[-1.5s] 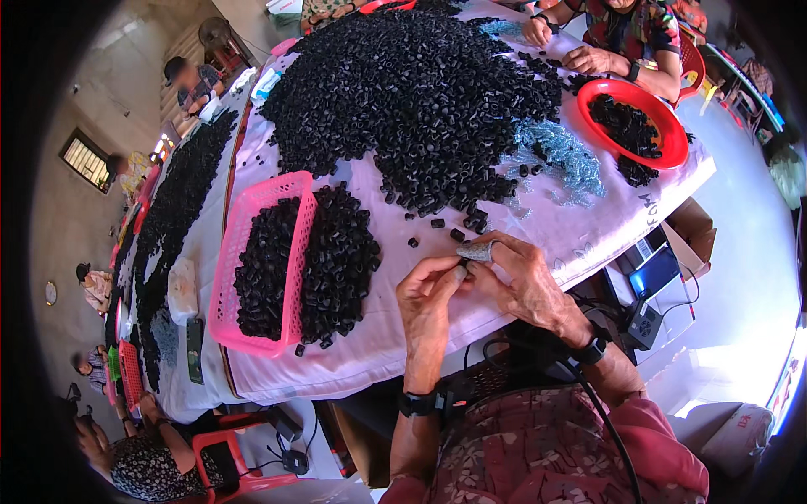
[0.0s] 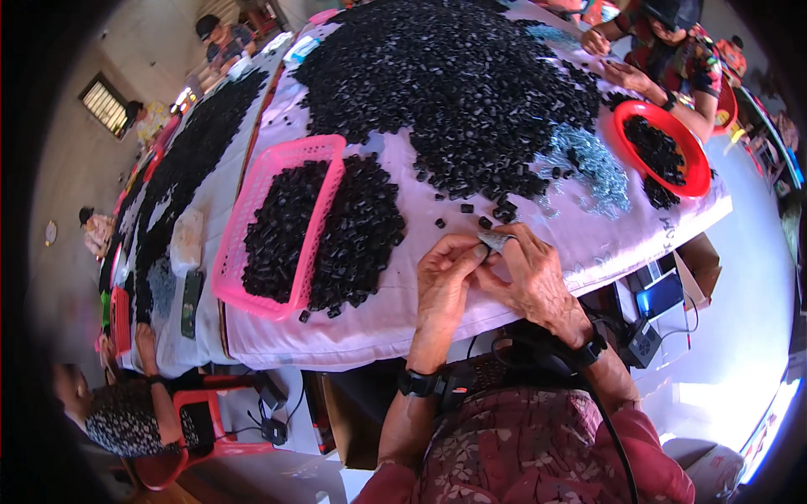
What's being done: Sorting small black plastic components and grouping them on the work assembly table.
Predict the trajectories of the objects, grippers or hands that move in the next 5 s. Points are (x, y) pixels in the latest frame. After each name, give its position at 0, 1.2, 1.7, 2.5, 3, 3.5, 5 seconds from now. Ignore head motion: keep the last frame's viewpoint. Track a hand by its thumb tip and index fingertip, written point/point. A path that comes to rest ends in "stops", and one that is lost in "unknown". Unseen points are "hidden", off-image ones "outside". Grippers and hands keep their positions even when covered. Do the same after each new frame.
small black plastic cap: (467, 208) (467, 208) (468, 222) (471, 245) (452, 265) (457, 257) (477, 257)
left hand: (479, 250)/(479, 242) (343, 207)/(341, 197) (460, 227)/(472, 210) (472, 257)/(472, 238) (456, 275)/(451, 254) (448, 262)/(453, 255) (473, 262)/(474, 254)
right hand: (486, 268)/(500, 254) (543, 244)/(541, 233) (544, 244)/(539, 238) (523, 224)/(534, 222) (524, 223)/(529, 217) (519, 238)/(509, 230) (490, 255)/(493, 240)

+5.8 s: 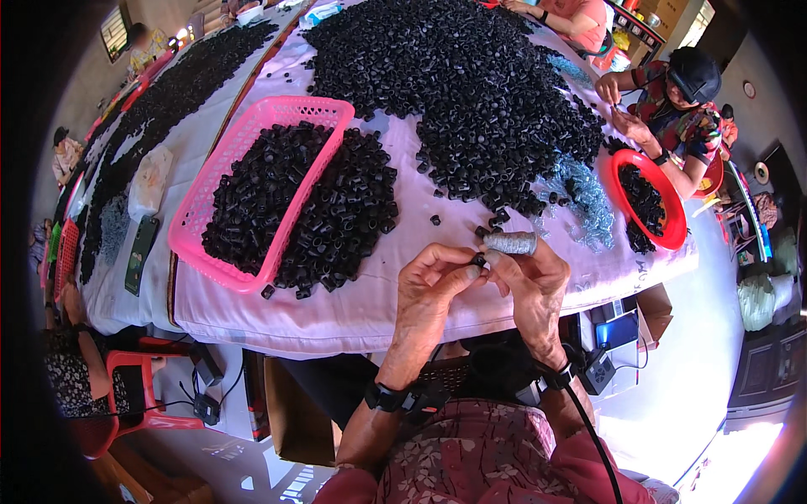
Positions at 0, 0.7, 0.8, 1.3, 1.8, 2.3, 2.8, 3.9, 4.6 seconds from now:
small black plastic cap: (479, 260) (466, 258) (465, 257) (464, 260) (432, 241) (414, 239) (424, 238) (478, 255) (490, 262)
left hand: (472, 270)/(470, 259) (461, 268)/(460, 254) (460, 268)/(458, 254) (460, 271)/(460, 256) (428, 249)/(428, 235) (409, 247)/(408, 234) (418, 248)/(418, 230) (470, 261)/(474, 245) (479, 268)/(483, 255)
right hand: (494, 257)/(492, 241) (478, 260)/(479, 248) (477, 261)/(478, 249) (476, 261)/(472, 249) (492, 224)/(492, 217) (453, 215)/(456, 214) (449, 229)/(455, 223) (519, 271)/(516, 259) (507, 262)/(506, 249)

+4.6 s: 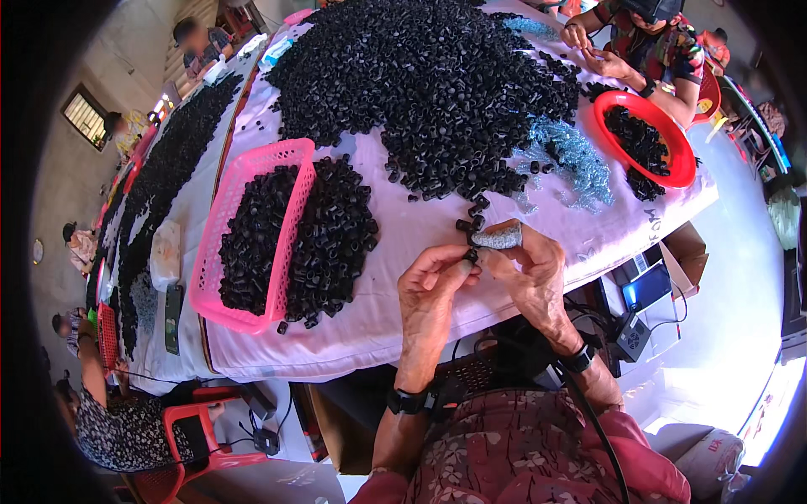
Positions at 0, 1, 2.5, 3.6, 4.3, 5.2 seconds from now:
small black plastic cap: (472, 256) (473, 260) (474, 261) (475, 261) (478, 265) (485, 266)
right hand: (487, 252)/(485, 239) (486, 259)/(483, 248) (477, 277)/(494, 263) (477, 279)/(493, 265) (470, 278)/(492, 263) (470, 281)/(498, 264)

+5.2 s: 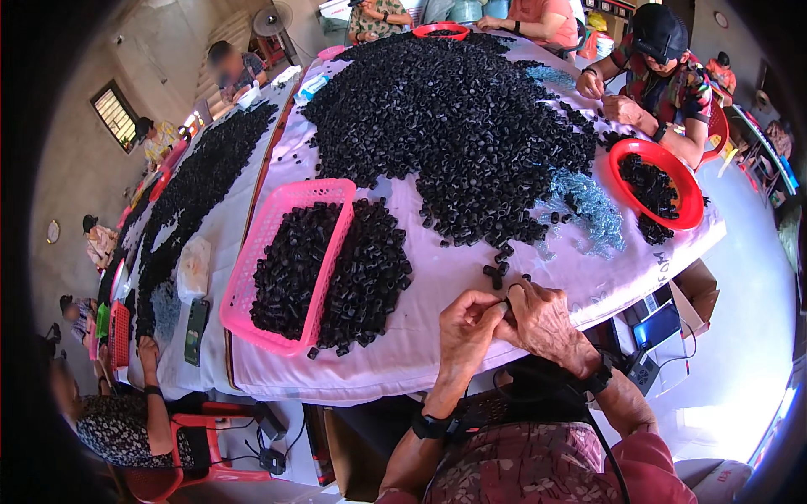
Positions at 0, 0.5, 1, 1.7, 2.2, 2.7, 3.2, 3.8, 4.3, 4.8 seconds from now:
left hand: (501, 306)/(498, 302) (505, 307)/(503, 307) (503, 301)/(501, 303) (507, 306)/(503, 299) (290, 292)/(271, 282) (472, 302)/(465, 282) (471, 289)/(477, 270) (463, 301)/(464, 286) stops
right hand: (493, 320)/(519, 305) (493, 324)/(519, 308) (497, 318)/(525, 309) (500, 321)/(524, 308) (530, 292)/(543, 296) (532, 285)/(540, 295) (523, 291)/(538, 298) (525, 294)/(539, 294) (665, 324)/(668, 310) (664, 301)/(660, 291)

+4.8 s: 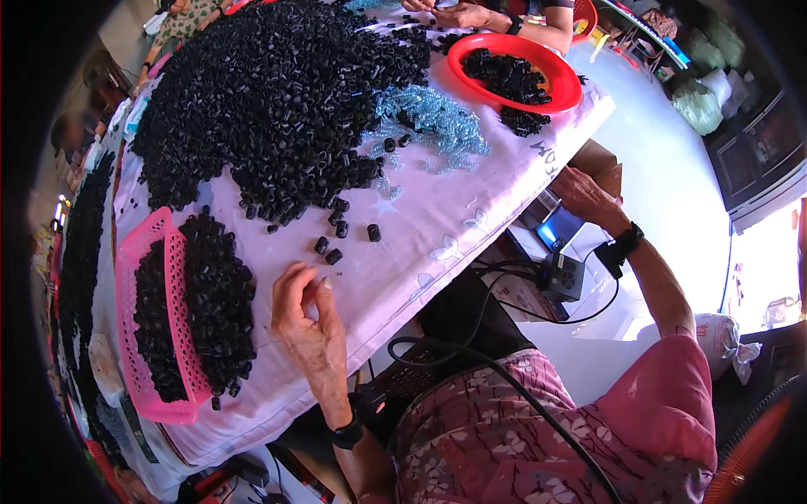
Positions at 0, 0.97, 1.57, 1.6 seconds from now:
right hand: (563, 191)/(554, 183) (586, 201)/(578, 180) (407, 285)/(415, 276) (389, 288)/(401, 279)

